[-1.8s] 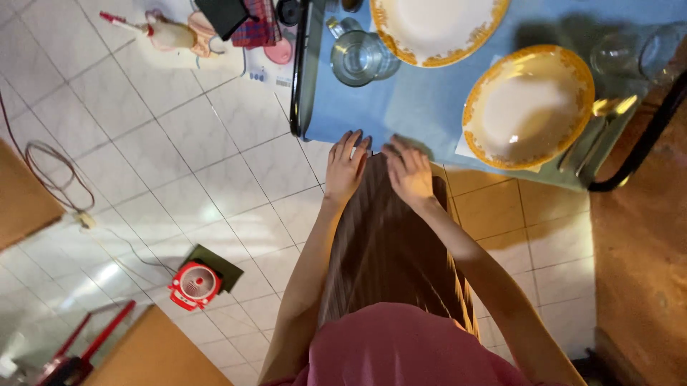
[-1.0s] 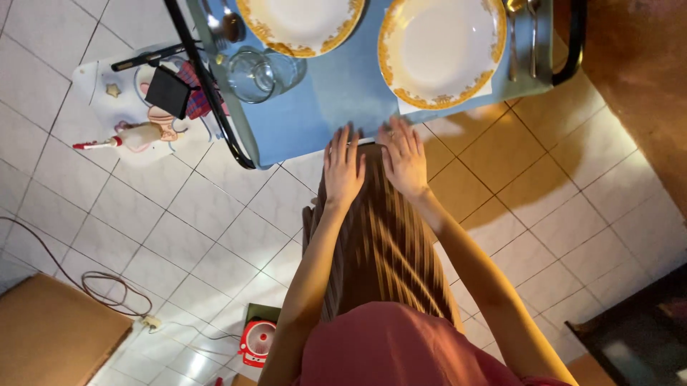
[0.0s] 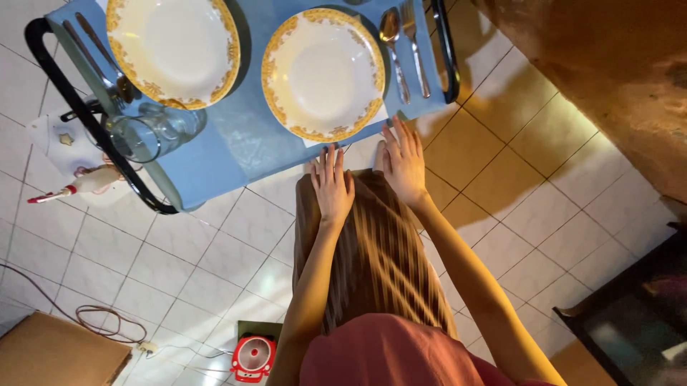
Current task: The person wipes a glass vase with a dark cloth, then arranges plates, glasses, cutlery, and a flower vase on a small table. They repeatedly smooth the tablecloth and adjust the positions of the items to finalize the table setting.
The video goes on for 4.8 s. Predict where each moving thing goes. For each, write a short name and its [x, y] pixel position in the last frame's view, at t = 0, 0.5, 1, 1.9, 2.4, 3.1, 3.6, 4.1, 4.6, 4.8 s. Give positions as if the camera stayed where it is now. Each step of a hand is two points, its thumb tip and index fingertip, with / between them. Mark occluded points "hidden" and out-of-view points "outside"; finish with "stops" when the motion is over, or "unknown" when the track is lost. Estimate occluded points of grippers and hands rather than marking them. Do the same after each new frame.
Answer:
blue tablecloth: [251, 70] [255, 65] [258, 56] [262, 43] [260, 8] outside [270, 10] [266, 20] [268, 23] [269, 16]
left hand: [347, 171]/[342, 150] [395, 151]/[394, 130] [409, 144]/[408, 125] [320, 5]/outside outside outside outside outside outside outside
right hand: [386, 149]/[382, 126] [443, 111]/[452, 105] [456, 56]/[456, 46] outside outside outside outside outside outside outside

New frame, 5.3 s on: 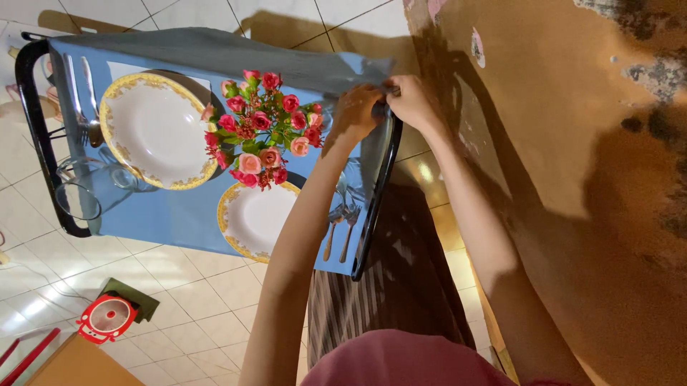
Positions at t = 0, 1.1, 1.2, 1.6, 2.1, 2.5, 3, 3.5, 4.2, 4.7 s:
blue tablecloth: [218, 182] [214, 181] [214, 181] [213, 180] [227, 171] [226, 147] stops
left hand: [383, 114]/[382, 102] [384, 123]/[387, 109] [385, 122]/[387, 109] [383, 125]/[386, 101] [358, 150]/[352, 129] [313, 210]/[307, 185] [219, 276]/[213, 256] [197, 286]/[184, 272] [108, 273]/[99, 258] [35, 261]/[36, 244]
right hand: [382, 96]/[378, 91] [402, 143]/[402, 129] [389, 150]/[386, 139] [387, 137]/[392, 143] [383, 163]/[386, 161] [417, 196]/[417, 185] [332, 288]/[329, 276] [298, 305]/[289, 297] [173, 267]/[165, 262] [167, 239]/[157, 227]

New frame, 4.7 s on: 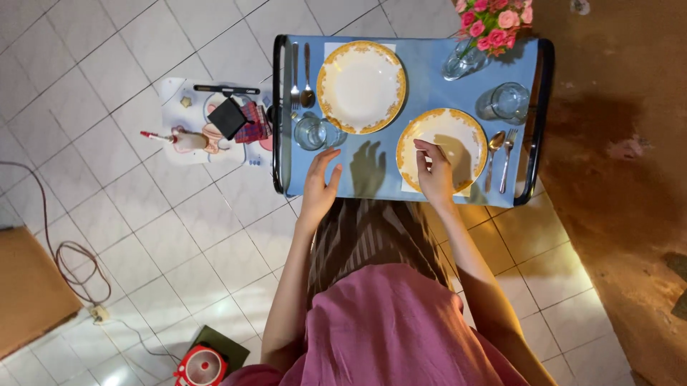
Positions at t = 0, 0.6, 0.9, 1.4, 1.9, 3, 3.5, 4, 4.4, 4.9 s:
left hand: [339, 164]/[340, 150] [386, 71]/[392, 61] [421, 79]/[419, 88] [427, 29]/[419, 44] [376, 6]/[374, 42] [318, 12]/[316, 49] [284, 26]/[282, 54] [286, 31]/[292, 59] [283, 31]/[289, 59] [267, 23]/[277, 45]
right hand: [421, 154]/[416, 142] [437, 103]/[442, 92] [435, 79]/[471, 61] [444, 80]/[458, 70] [396, 47]/[388, 31] [334, 28]/[343, 49] [311, 36]/[321, 55] [281, 41]/[289, 54] [273, 39]/[284, 55] [273, 35]/[285, 53]

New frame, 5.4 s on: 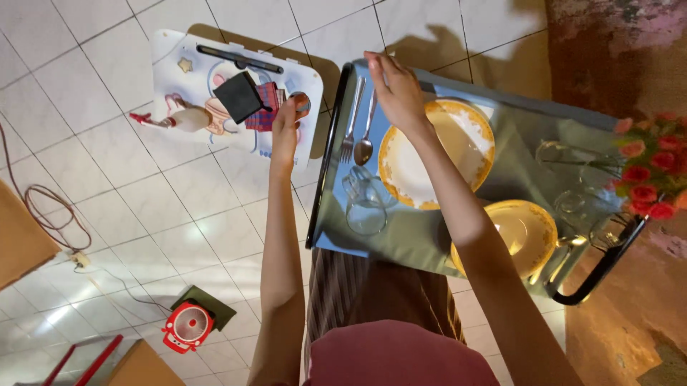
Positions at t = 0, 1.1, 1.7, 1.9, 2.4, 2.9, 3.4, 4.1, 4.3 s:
blue tablecloth: [496, 184] [480, 181] [478, 185] [479, 187] [473, 186] [454, 190] [444, 199] [449, 196] [449, 194]
left hand: [289, 102]/[306, 98] [347, 198]/[343, 178] [341, 177]/[343, 160] [340, 191]/[337, 172] [345, 224]/[330, 207] [333, 256]/[326, 238] [342, 230]/[333, 212] [338, 207]/[320, 189] [347, 219]/[332, 200]
right hand: [374, 61]/[365, 53] [389, 217]/[400, 200] [388, 218]/[400, 201] [390, 217]/[402, 200] [391, 216]/[401, 200] [361, 239]/[365, 222] [360, 233]/[365, 218] [378, 223]/[387, 206] [386, 216]/[399, 199]

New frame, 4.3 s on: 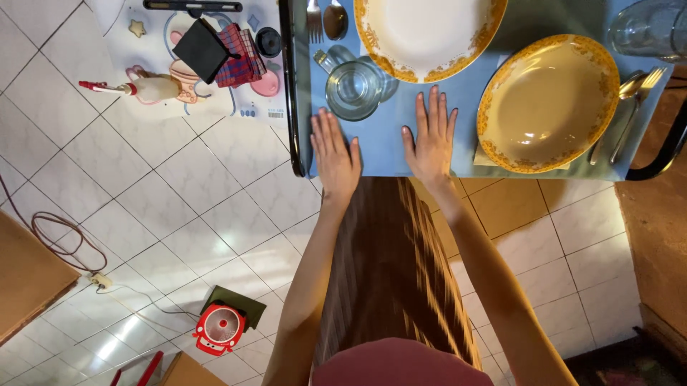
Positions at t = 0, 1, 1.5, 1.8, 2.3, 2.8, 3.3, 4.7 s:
blue tablecloth: [485, 64] [489, 60] [502, 55] [497, 52] [498, 56] [479, 71] [487, 70] [528, 73]
left hand: [355, 138]/[330, 113] [352, 148]/[340, 126] [340, 128]/[330, 101] [334, 114]/[324, 85] [361, 171]/[346, 148] [391, 184]/[392, 160] [394, 179]/[406, 170] [490, 167]/[512, 154]
right hand: [404, 125]/[418, 94] [410, 181]/[409, 168] [378, 171]/[373, 152] [384, 143]/[381, 117] [385, 170]/[382, 148] [415, 180]/[422, 156] [516, 183]/[496, 176] [581, 194]/[582, 189]

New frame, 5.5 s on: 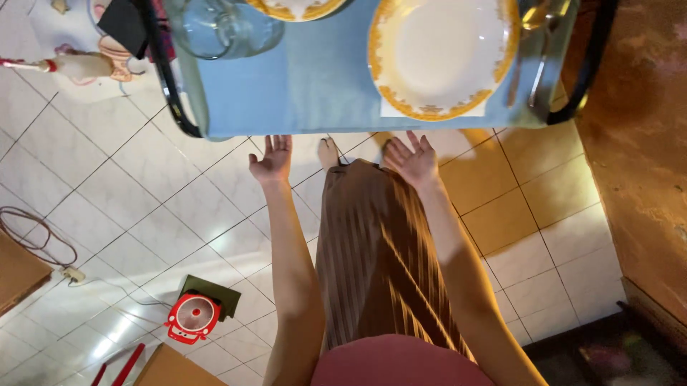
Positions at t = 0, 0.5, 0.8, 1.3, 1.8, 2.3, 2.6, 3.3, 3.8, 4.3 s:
blue tablecloth: [352, 27] [319, 29] [328, 20] [336, 25] [350, 22] [362, 15] outside outside outside outside
left hand: [250, 154]/[266, 134] [187, 156]/[193, 144] [233, 148]/[216, 133] [198, 160]/[189, 156] [271, 156]/[264, 137] [359, 134]/[355, 112] [392, 148]/[396, 133] [477, 159]/[489, 138] [469, 137]/[481, 117] [468, 101]/[479, 69]
right hand: [422, 136]/[408, 130] [307, 130]/[293, 132] [276, 129]/[256, 128] [253, 145]/[249, 156] [303, 153]/[300, 131] [436, 155]/[451, 130] [470, 166]/[477, 145] [528, 150]/[542, 131] [555, 126]/[574, 101] [571, 100]/[610, 64]

